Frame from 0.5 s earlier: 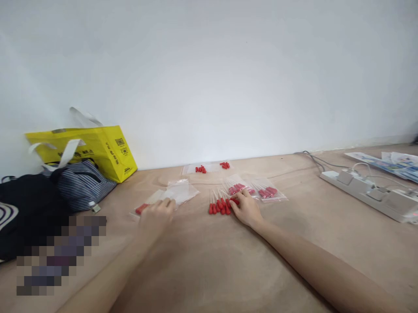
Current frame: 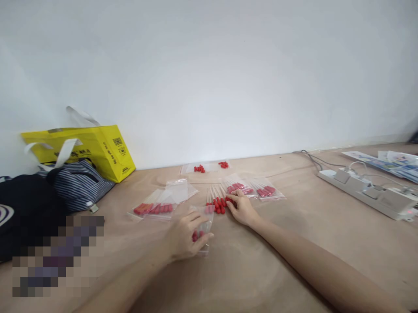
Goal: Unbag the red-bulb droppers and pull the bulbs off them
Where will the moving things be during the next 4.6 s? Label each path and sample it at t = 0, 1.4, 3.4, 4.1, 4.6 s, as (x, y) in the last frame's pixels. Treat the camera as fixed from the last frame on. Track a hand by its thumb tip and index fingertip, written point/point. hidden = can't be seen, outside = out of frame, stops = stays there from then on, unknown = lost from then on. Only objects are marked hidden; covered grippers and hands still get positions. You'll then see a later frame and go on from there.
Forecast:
clear zip bag: (201, 228) (198, 235) (227, 234) (228, 238) (228, 240)
red-bulb dropper: (208, 207) (208, 207) (208, 207) (195, 207) (189, 206)
left hand: (211, 237)/(211, 224) (207, 256)/(211, 238) (214, 222)/(206, 228) (207, 224)/(208, 231) (204, 224)/(206, 231)
right hand: (228, 202)/(225, 202) (219, 252)/(213, 242) (214, 217)/(212, 220) (212, 224)/(210, 229) (214, 235)/(212, 226)

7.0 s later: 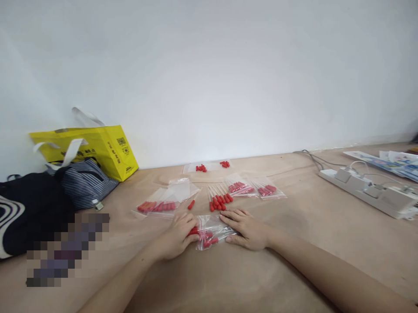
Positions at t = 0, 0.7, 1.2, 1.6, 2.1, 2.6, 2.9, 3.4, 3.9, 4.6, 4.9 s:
bunch of red-bulb droppers: (197, 230) (191, 234) (194, 208) (196, 193) (203, 203) stops
red-bulb dropper: (211, 242) (211, 242) (211, 242) (211, 242) (211, 242) (211, 242) (211, 242) (212, 242) (199, 234) (186, 198) (203, 193)
left hand: (200, 233)/(196, 236) (191, 237)/(191, 236) unknown

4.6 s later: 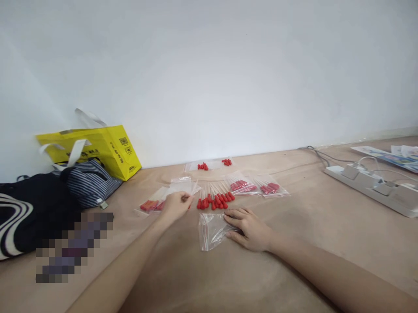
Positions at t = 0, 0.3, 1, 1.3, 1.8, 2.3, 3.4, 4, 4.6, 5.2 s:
clear zip bag: (216, 230) (217, 230) (210, 229) (183, 183) (181, 189) (181, 189) hidden hidden hidden hidden
clear zip bag: (151, 203) (151, 203) (151, 203) (151, 203) (151, 201) (138, 215) (220, 237) (220, 237) (220, 237) (227, 233)
stack of empty clear bags: (182, 185) (182, 185) (182, 185) (182, 185) (182, 185) (182, 185) (182, 189) (146, 194) (155, 199) (146, 208)
red-bulb dropper: (187, 197) (204, 192) hidden hidden hidden hidden hidden hidden hidden hidden
left hand: (192, 198)/(191, 203) (208, 194)/(204, 193) (195, 231)/(199, 234) (177, 188)/(175, 186) (162, 203)/(163, 201) (138, 224)/(143, 218) (195, 195)/(197, 189) (149, 200)/(155, 195) (161, 205)/(167, 201) (217, 229)/(210, 217)
right hand: (228, 236)/(221, 220) (228, 236)/(222, 220) (231, 268)/(213, 236) (229, 255)/(216, 230) (227, 249)/(218, 231) (201, 208)/(198, 202) (234, 261)/(218, 228) (234, 260)/(218, 229) (234, 259)/(219, 229) (232, 243)/(218, 228)

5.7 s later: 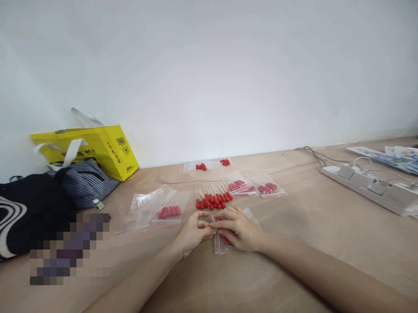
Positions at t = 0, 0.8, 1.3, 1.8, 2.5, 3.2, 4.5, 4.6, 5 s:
clear zip bag: (231, 233) (229, 234) (231, 234) (230, 233) (231, 230) (231, 231) (235, 237) (236, 238) (234, 241)
left hand: (221, 229)/(209, 216) (219, 230)/(209, 217) (219, 230)/(211, 219) (220, 230)/(212, 219) (220, 228)/(215, 223) (222, 225)/(217, 230) (220, 229)/(208, 221) (220, 230)/(208, 221) (217, 228)/(202, 221)
right hand: (220, 232)/(210, 228) (217, 235)/(206, 233) (216, 234)/(216, 236) (217, 237)/(204, 235) (217, 232)/(217, 235) (217, 227)/(215, 228) (217, 229)/(210, 229) (216, 231)/(211, 230) (215, 224)/(215, 230)

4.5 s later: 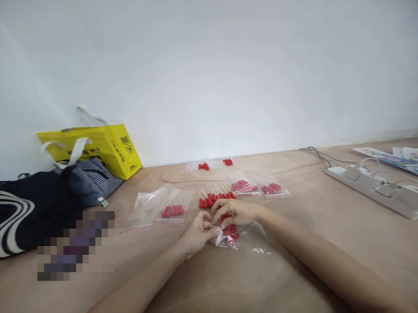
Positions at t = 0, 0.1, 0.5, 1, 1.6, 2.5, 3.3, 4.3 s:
clear zip bag: (239, 237) (239, 237) (238, 241) (233, 239) (227, 233) (224, 231) (222, 229) (220, 228)
bunch of red-bulb droppers: hidden hidden hidden hidden (221, 225) (222, 227) (206, 230) (197, 195)
left hand: (224, 228)/(211, 220) (224, 229)/(211, 220) (221, 227)/(206, 220) (213, 223)/(202, 221) (213, 234)/(215, 223) (218, 233)/(218, 224) (208, 233)/(205, 233) (199, 194)/(195, 200)
right hand: (221, 228)/(213, 228) (219, 230)/(214, 229) (219, 224)/(218, 229) (220, 225)/(218, 225) (234, 255)/(224, 216) (232, 234)/(226, 222) (233, 231)/(223, 216) (233, 231)/(223, 220)

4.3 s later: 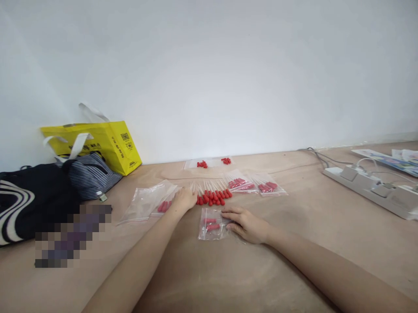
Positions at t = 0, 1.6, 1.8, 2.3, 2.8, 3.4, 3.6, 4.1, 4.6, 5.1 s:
clear zip bag: (214, 223) (214, 225) (214, 225) (215, 226) (145, 189) (146, 200) stops
clear zip bag: (165, 204) (165, 204) (165, 204) (165, 204) (165, 204) (172, 202) (173, 203) hidden (229, 231) (229, 238)
pair of red-bulb droppers: (212, 224) (175, 196) (192, 191) (186, 193) stops
left hand: (196, 191)/(192, 197) (177, 197)/(177, 192) (193, 194)/(193, 194) (211, 218)/(204, 212) (138, 199)/(135, 195) (174, 213)/(177, 213) (173, 210)/(177, 211) (188, 217)/(186, 224) (214, 213)/(209, 211) (220, 222)/(213, 214)
right hand: (227, 227)/(219, 216) (228, 227)/(219, 216) (228, 228)/(219, 216) (228, 228)/(219, 217) (228, 230)/(218, 217) (228, 229)/(219, 218) (228, 229)/(218, 218) (228, 223)/(220, 210) (230, 211)/(227, 205) (217, 217)/(210, 219)

